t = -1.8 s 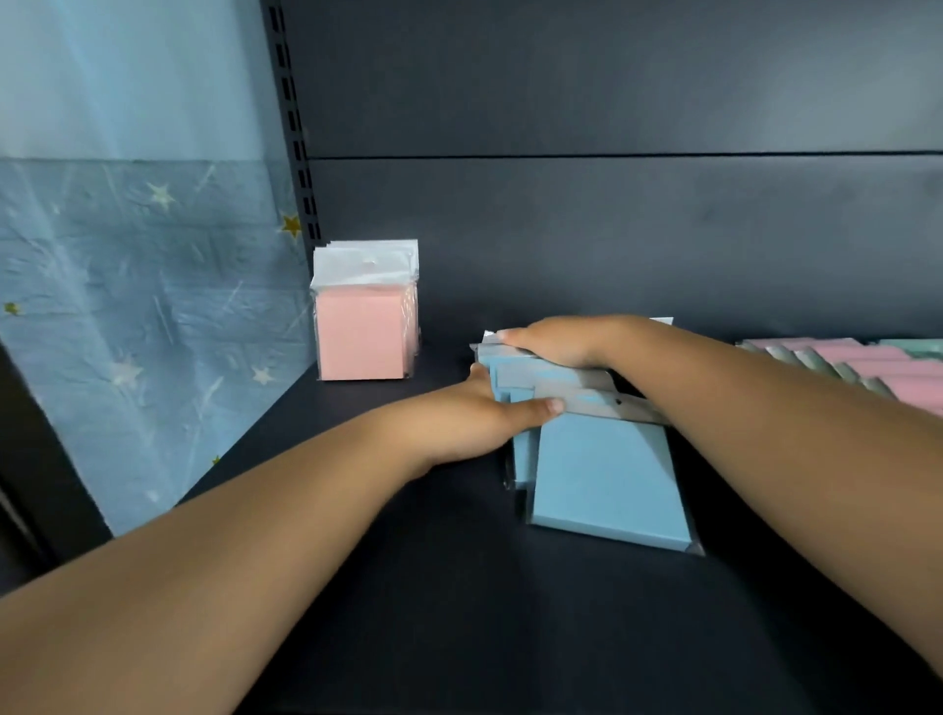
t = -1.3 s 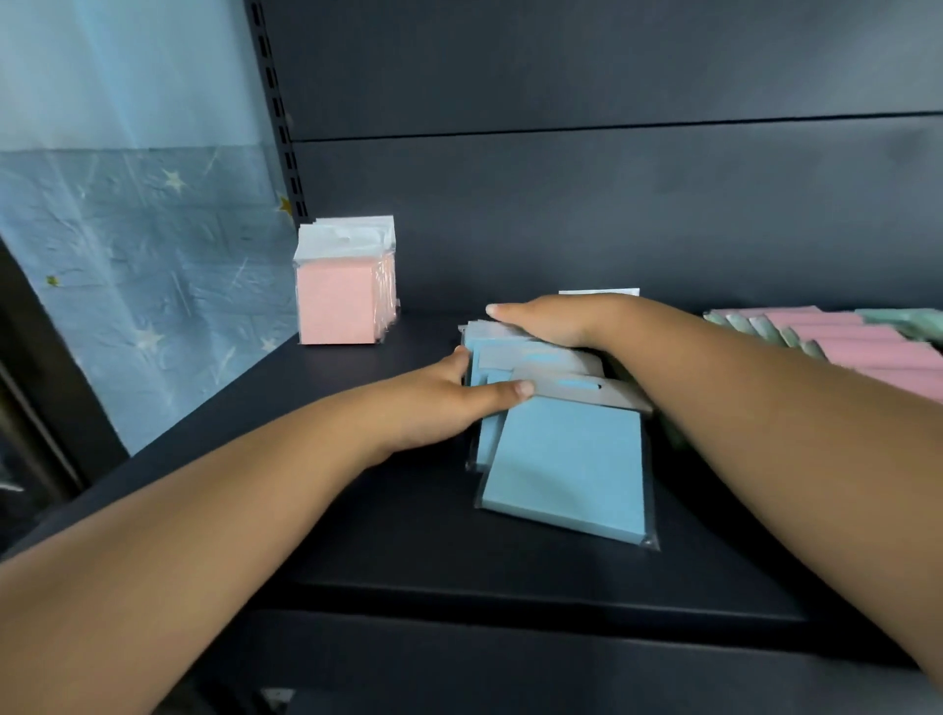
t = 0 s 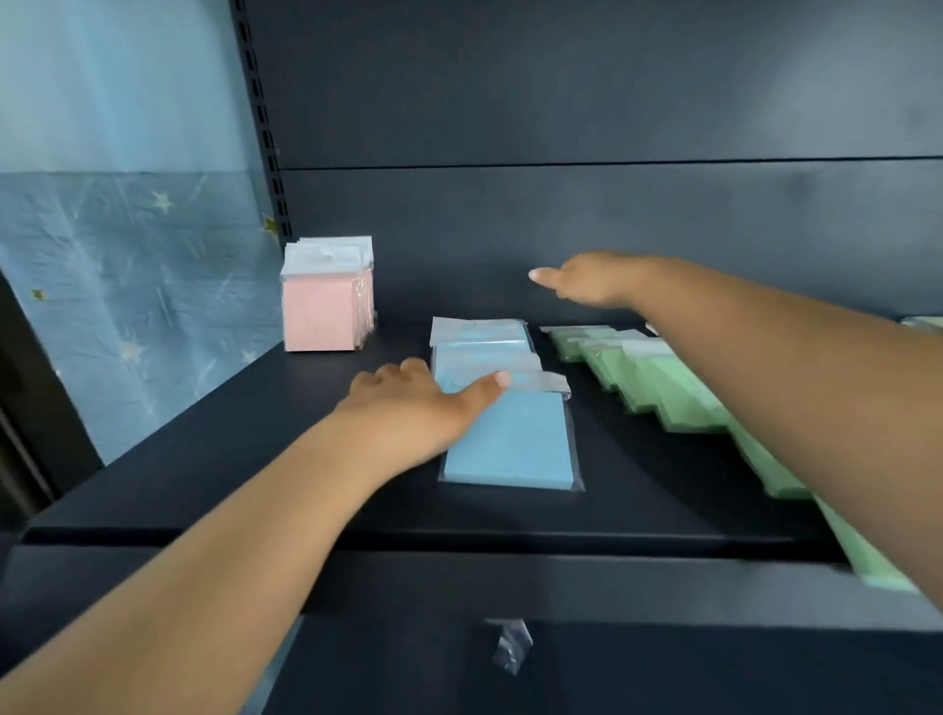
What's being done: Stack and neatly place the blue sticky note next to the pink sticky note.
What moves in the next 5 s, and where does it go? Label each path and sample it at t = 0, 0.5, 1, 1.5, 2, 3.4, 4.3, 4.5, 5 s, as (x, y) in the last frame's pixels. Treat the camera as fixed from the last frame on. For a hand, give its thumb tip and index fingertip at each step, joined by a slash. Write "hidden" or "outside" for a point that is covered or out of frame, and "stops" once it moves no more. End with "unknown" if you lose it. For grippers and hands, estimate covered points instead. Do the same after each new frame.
stack of blue sticky note packs: (510, 433) (450, 441) (350, 398) (359, 390) (337, 375) (315, 360) (404, 272) (411, 273) (360, 268)
blue sticky note pack: (486, 369) (501, 401) (503, 352) (396, 362) (365, 357) hidden hidden hidden hidden
blue sticky note pack: hidden hidden (367, 432) (367, 432) (447, 391) (266, 357) hidden hidden hidden
blue sticky note pack: hidden hidden hidden hidden hidden (497, 362) (422, 263) (425, 266) (372, 260)
left hand: (503, 370)/(420, 394) (461, 422)/(415, 425) (361, 361)/(354, 351) (371, 360)/(370, 333) (335, 355)/(319, 323) (314, 349)/(285, 323) (404, 272)/(403, 252) (404, 271)/(398, 256) (350, 262)/(342, 244)
right hand: (531, 272)/(563, 293) (518, 369)/(554, 421) (499, 355)/(515, 371) (428, 332)/(457, 375) (476, 380)/(531, 375) (482, 362)/(531, 358) (418, 269)/(412, 267) (450, 254)/(450, 289) (477, 366)/(511, 363)

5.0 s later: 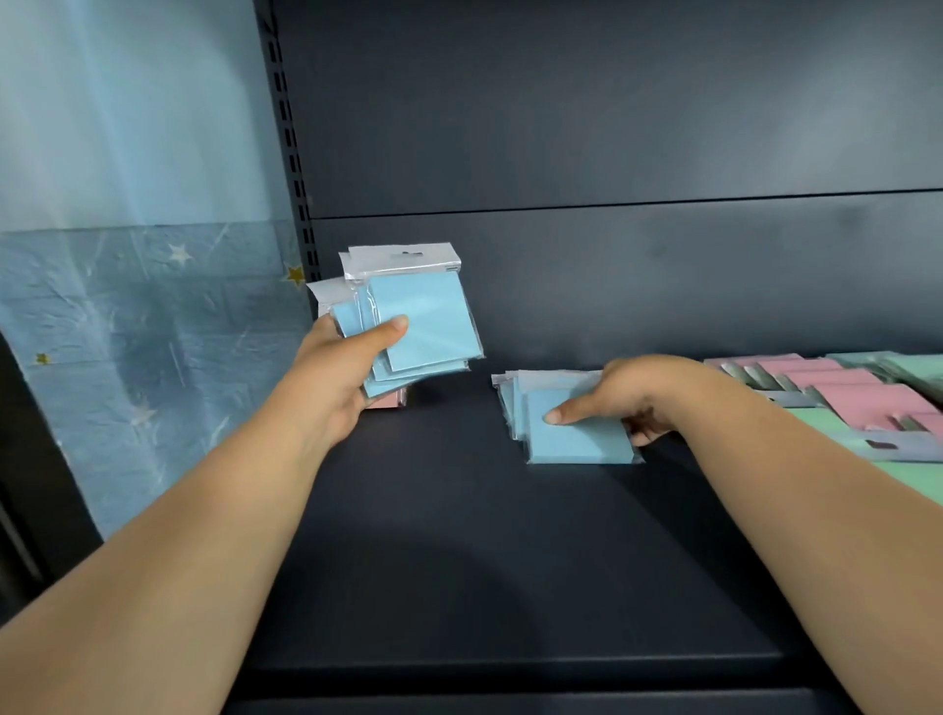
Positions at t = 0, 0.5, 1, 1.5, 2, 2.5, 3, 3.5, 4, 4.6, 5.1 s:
stack of blue sticky note packs: (413, 321) (433, 337) (492, 354) (426, 338) (428, 342) (449, 345) (489, 363) (477, 395) (445, 386) (440, 386) (457, 380)
blue sticky note pack: (424, 313) (444, 330) hidden hidden hidden hidden hidden hidden hidden hidden hidden
blue sticky note pack: (576, 423) (574, 323) (516, 332) (440, 330) (443, 333) (462, 334) hidden hidden hidden hidden hidden
blue sticky note pack: hidden (558, 406) (558, 406) (558, 400) (582, 418) (554, 327) (501, 362) (482, 402) (452, 388) (446, 387) hidden
blue sticky note pack: hidden hidden hidden hidden (541, 401) (541, 401) (537, 399) (535, 397) (534, 396) (556, 325) (476, 380)
left hand: (405, 316)/(390, 296) (426, 328)/(419, 314) (475, 324)/(496, 330) (424, 333)/(413, 317) (425, 337)/(417, 323) (448, 339)/(450, 328) (493, 363)/(502, 340) (497, 422)/(490, 361) (455, 387)/(459, 363) (450, 375)/(426, 359) (468, 371)/(400, 336)
right hand: (542, 422)/(574, 416) (581, 306)/(592, 305) (523, 304)/(531, 299) (533, 357)/(566, 344) (537, 398)/(592, 352) (547, 307)/(551, 304) (488, 329)/(518, 284) (495, 338)/(463, 341) (512, 396)/(562, 392) (560, 337)/(575, 327) (479, 384)/(483, 349)

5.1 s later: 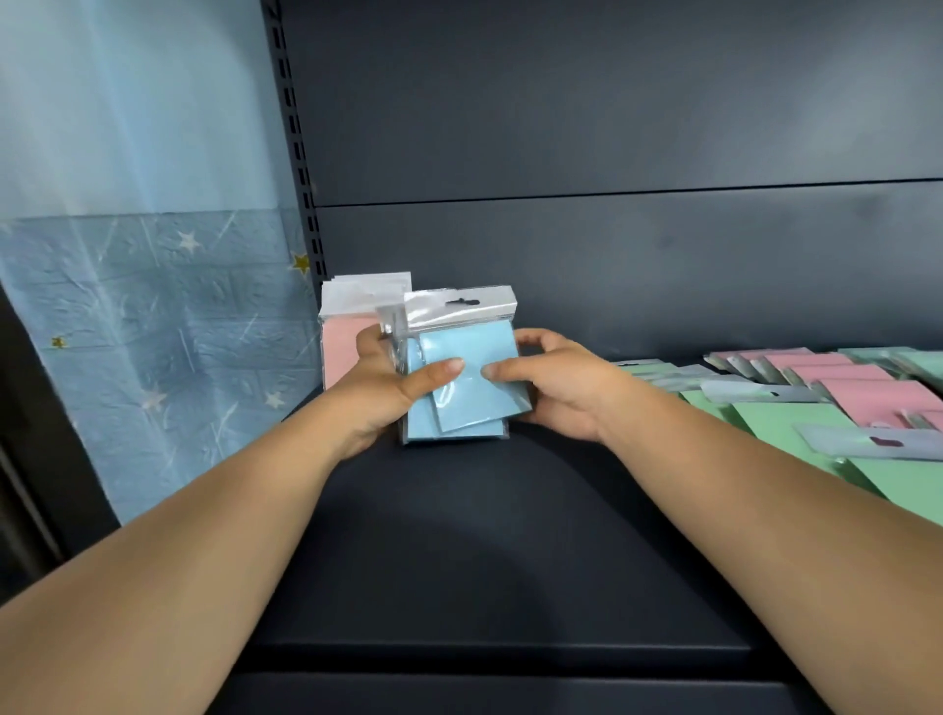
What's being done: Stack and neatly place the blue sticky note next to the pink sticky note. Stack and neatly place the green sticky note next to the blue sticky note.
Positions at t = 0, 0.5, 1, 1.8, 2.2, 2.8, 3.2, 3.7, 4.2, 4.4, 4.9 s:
stack of blue sticky note packs: (457, 369) (496, 383) (488, 342) stops
blue sticky note pack: (473, 369) (503, 394) (490, 346) (484, 345) (493, 342) hidden hidden hidden hidden hidden hidden
left hand: (466, 360)/(402, 324) (487, 416)/(493, 360) (489, 342)/(472, 327) (484, 336)/(474, 332) (479, 381)/(461, 355) outside/(630, 654) unknown
right hand: (478, 373)/(484, 338) (520, 411)/(496, 369) (500, 355)/(499, 344) (489, 362)/(494, 349) (533, 375)/(539, 346) outside/(869, 633) unknown

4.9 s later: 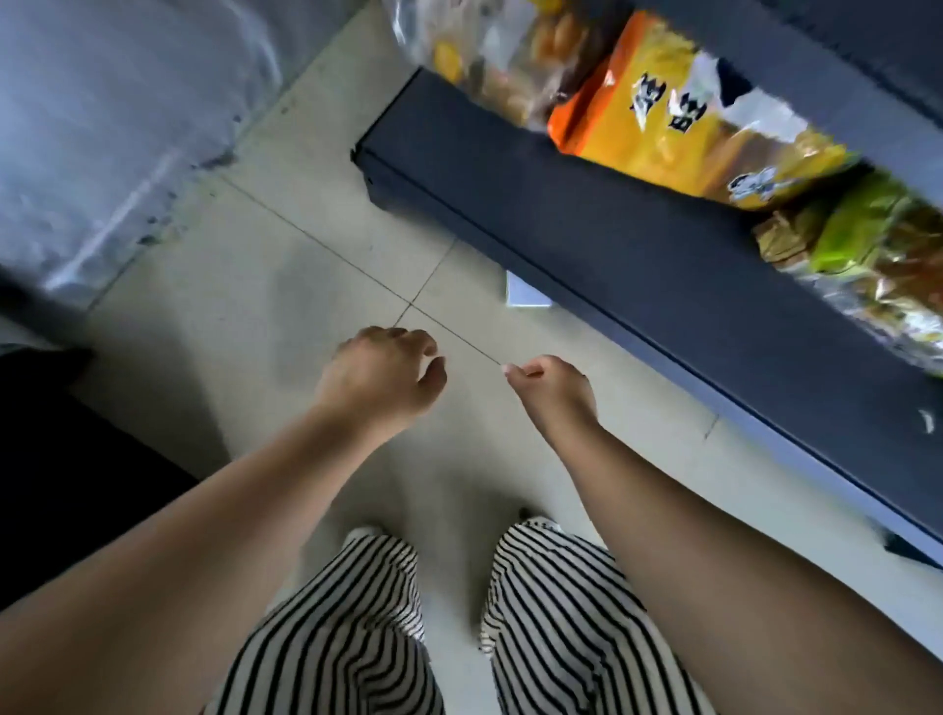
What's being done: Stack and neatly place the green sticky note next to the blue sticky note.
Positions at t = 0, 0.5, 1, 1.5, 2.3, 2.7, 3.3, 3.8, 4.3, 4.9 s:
stack of green sticky note packs: (526, 292) (526, 292) (527, 282) (489, 342) hidden hidden hidden hidden hidden hidden
left hand: (439, 348)/(435, 336) (468, 348)/(464, 341) (478, 357)/(474, 353) (453, 342)/(457, 350) unknown
right hand: (507, 361)/(514, 376) (522, 319)/(531, 327) (522, 293)/(555, 305) (505, 351)/(496, 362) unknown

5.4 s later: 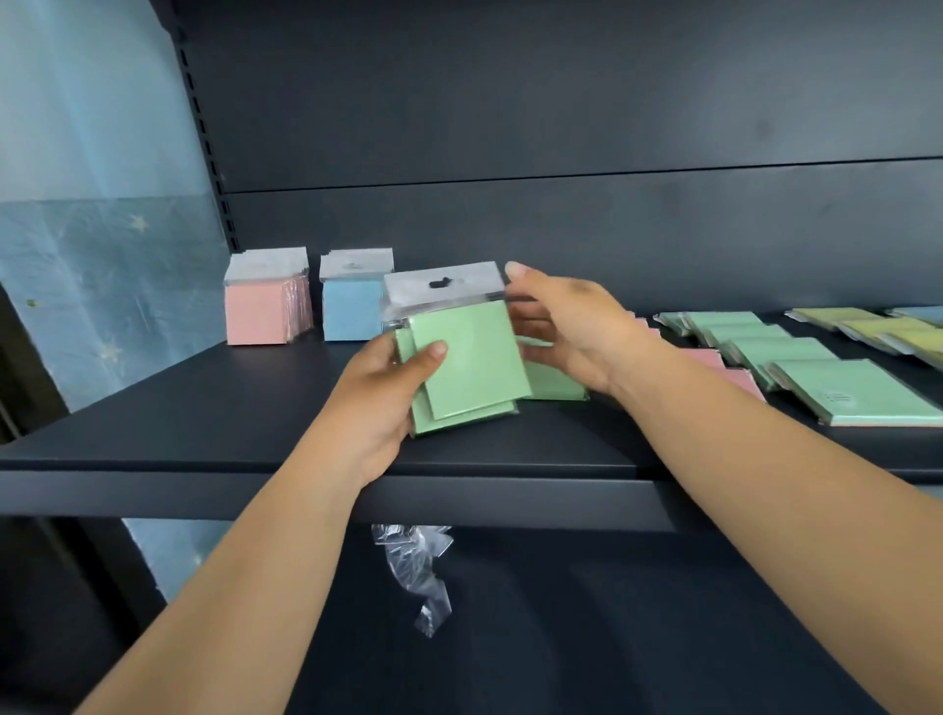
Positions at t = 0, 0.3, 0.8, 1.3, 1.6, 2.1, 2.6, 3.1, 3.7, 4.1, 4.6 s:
stack of green sticky note packs: (458, 361) (420, 361) (416, 362) (405, 356) (427, 358) (436, 353) (448, 221) (452, 284) (451, 288) stops
green sticky note pack: (469, 351) (431, 354) (428, 356) (417, 351) hidden hidden hidden hidden hidden hidden hidden
green sticky note pack: (553, 379) (536, 368) (523, 297) (472, 317) (445, 345) (441, 358) (448, 224) (451, 285) (451, 290) stops
left hand: (442, 342)/(452, 328) (407, 343)/(416, 328) (406, 341)/(410, 327) (398, 334)/(407, 324) (420, 348)/(425, 332) (412, 385)/(415, 347) (417, 240)/(432, 226) (439, 290)/(443, 279) (438, 292)/(440, 290) (439, 295)/(435, 309) (461, 322)/(459, 354)
right hand: (495, 275)/(494, 295) (513, 365)/(569, 345) (510, 296)/(543, 254) (464, 302)/(462, 305) (431, 326)/(423, 326) (465, 371)/(433, 354) (474, 236)/(467, 223) (466, 290)/(473, 282) (468, 294)/(485, 311) (462, 298)/(483, 315) (466, 317)/(488, 350)

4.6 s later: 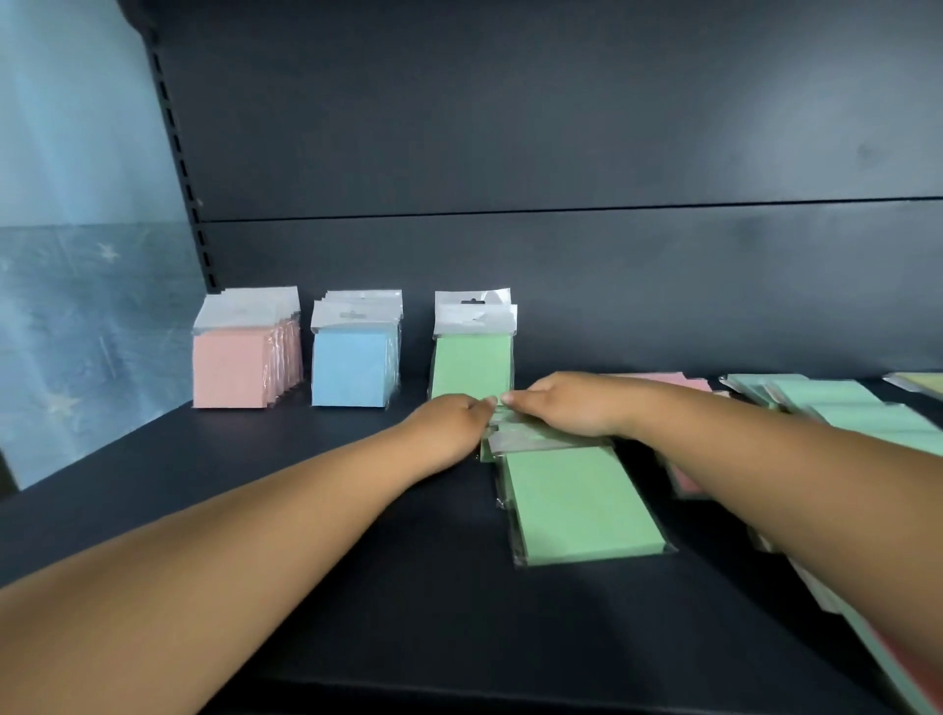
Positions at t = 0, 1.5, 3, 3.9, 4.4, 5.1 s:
stack of green sticky note packs: (473, 351) (471, 341) (419, 331) stops
stack of green sticky note packs: (579, 500) (579, 500) (474, 437) (430, 444) (389, 380) (440, 364)
green sticky note pack: (521, 408) (521, 408) (521, 408) (498, 403) (423, 372) hidden
green sticky note pack: hidden (518, 431) (518, 431) (528, 434) (533, 436) (479, 364)
left hand: (490, 392)/(485, 430) (451, 379)/(435, 368) (442, 438)/(445, 424) (440, 428)/(445, 413) (365, 369)/(365, 360) (425, 359)/(407, 342)
right hand: (497, 389)/(526, 433) (481, 363)/(502, 375) (584, 409)/(572, 455) (508, 404)/(495, 421) (504, 439)/(570, 423) (467, 364)/(459, 357)

